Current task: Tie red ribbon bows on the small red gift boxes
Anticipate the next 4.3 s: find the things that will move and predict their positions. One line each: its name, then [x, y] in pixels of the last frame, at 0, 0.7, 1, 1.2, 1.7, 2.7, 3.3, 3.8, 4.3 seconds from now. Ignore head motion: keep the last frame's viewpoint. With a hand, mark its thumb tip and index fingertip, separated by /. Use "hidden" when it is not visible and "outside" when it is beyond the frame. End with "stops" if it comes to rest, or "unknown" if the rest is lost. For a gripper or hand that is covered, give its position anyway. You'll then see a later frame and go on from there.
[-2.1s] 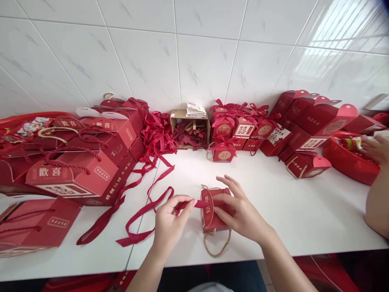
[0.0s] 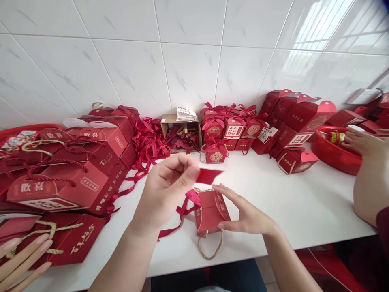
small red gift box with rope handles: [211, 212] [213, 218] [212, 220] [209, 217] [203, 216] stops
red satin ribbon: [204, 176] [212, 199] [222, 204] [221, 205] [243, 202] [206, 205] [201, 205] [201, 202] [212, 165]
left hand: [201, 168]/[201, 176] [216, 197]/[218, 205] [217, 196]/[218, 204] [212, 193]/[212, 190] [166, 224]/[172, 215] [177, 214]/[184, 209] [159, 204]/[160, 202] [136, 190]/[138, 191] [206, 175]/[206, 172]
right hand: [221, 227]/[214, 188] [222, 226]/[219, 190] [230, 201]/[224, 206] [228, 201]/[230, 213] [299, 189]/[286, 198] [229, 211]/[221, 211] [238, 202]/[240, 200] [247, 190]/[246, 185] [221, 174]/[217, 172]

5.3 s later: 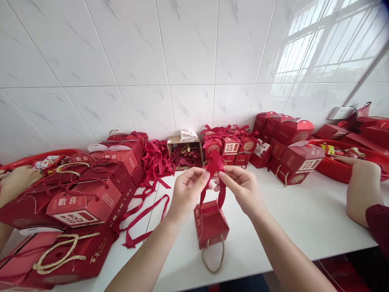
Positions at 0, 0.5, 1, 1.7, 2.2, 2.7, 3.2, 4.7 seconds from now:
small red gift box with rope handles: [210, 224] [212, 228] [212, 227] [215, 226] [214, 223] [214, 227] [214, 224] [223, 224]
red satin ribbon: [215, 168] [221, 174] [217, 186] [216, 215] [213, 215] [213, 215] [214, 217] [232, 213]
left hand: [209, 173]/[210, 179] [222, 178]/[220, 181] [214, 176]/[214, 172] [168, 204]/[164, 197] [199, 215]/[202, 210] [214, 228]/[216, 209] [207, 218]/[200, 221] [225, 221]/[226, 215]
right hand: [220, 174]/[218, 174] [224, 181]/[218, 179] [230, 185]/[215, 185] [271, 221]/[267, 222] [238, 225]/[234, 205] [221, 234]/[215, 211] [224, 221]/[230, 219] [244, 214]/[242, 223]

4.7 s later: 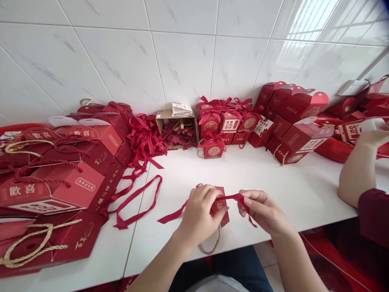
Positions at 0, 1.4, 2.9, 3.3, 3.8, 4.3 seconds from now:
small red gift box with rope handles: [219, 208] [208, 214] [210, 212] [209, 212] [212, 216] [213, 228]
red satin ribbon: [230, 198] [205, 196] [211, 194] [211, 203] [210, 214] [209, 213]
left hand: [221, 205]/[223, 199] [212, 189]/[212, 200] [208, 200]/[210, 199] [205, 202]/[208, 204] [207, 201]/[207, 206] [209, 205]/[205, 208]
right hand: [243, 199]/[240, 207] [213, 203]/[208, 202] [213, 198]/[208, 207] [225, 202]/[222, 197] [226, 211]/[218, 201] [213, 204]/[209, 199]

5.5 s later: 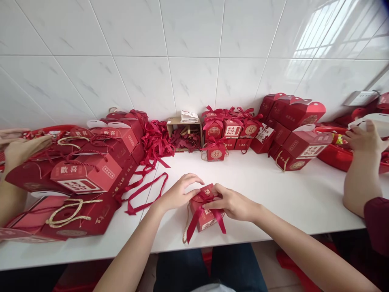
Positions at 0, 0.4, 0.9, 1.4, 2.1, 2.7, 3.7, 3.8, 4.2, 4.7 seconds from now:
red satin ribbon: [204, 204] [203, 202] [206, 201] [207, 197] [209, 197] [210, 196] [209, 200] [209, 200] [210, 198] [202, 204]
left hand: [199, 190]/[204, 187] [201, 199]/[201, 198] [204, 199]/[201, 199] [209, 194]/[205, 196] [209, 198]/[204, 199] [209, 195]/[207, 198] [209, 201]/[207, 198] [209, 200]/[207, 198] [210, 201]/[205, 198] [207, 190]/[199, 201]
right hand: [218, 208]/[202, 209] [214, 208]/[201, 210] [214, 209]/[202, 211] [216, 196]/[210, 197] [221, 191]/[221, 191] [217, 196]/[215, 188] [219, 196]/[223, 192] [220, 196]/[224, 192] [221, 197]/[221, 188] [206, 203]/[203, 203]

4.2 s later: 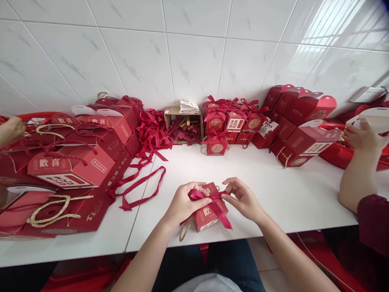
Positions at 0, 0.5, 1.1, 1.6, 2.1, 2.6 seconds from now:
small red gift box with rope handles: [209, 208] [206, 214] [207, 212] [237, 169] [230, 144] [233, 146]
red satin ribbon: [213, 199] [204, 205] [206, 201] [237, 158] [230, 135] [233, 137]
left hand: [211, 200]/[206, 197] [209, 189]/[200, 200] [209, 184]/[201, 194] [182, 182]/[183, 177] [181, 185]/[179, 178] [160, 182]/[160, 181]
right hand: [223, 195]/[224, 186] [207, 202]/[204, 202] [210, 200]/[211, 205] [242, 160]/[241, 161] [232, 135]/[234, 132] [208, 166]/[208, 164]

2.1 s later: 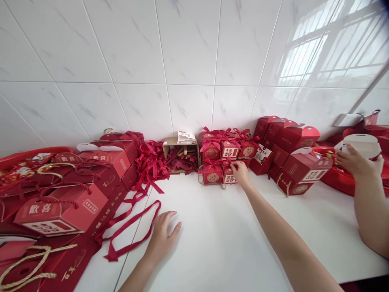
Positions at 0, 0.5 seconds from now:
left hand: [179, 224]/[178, 215] [156, 221]/[156, 220]
right hand: [231, 163]/[233, 160] [207, 201]/[207, 198]

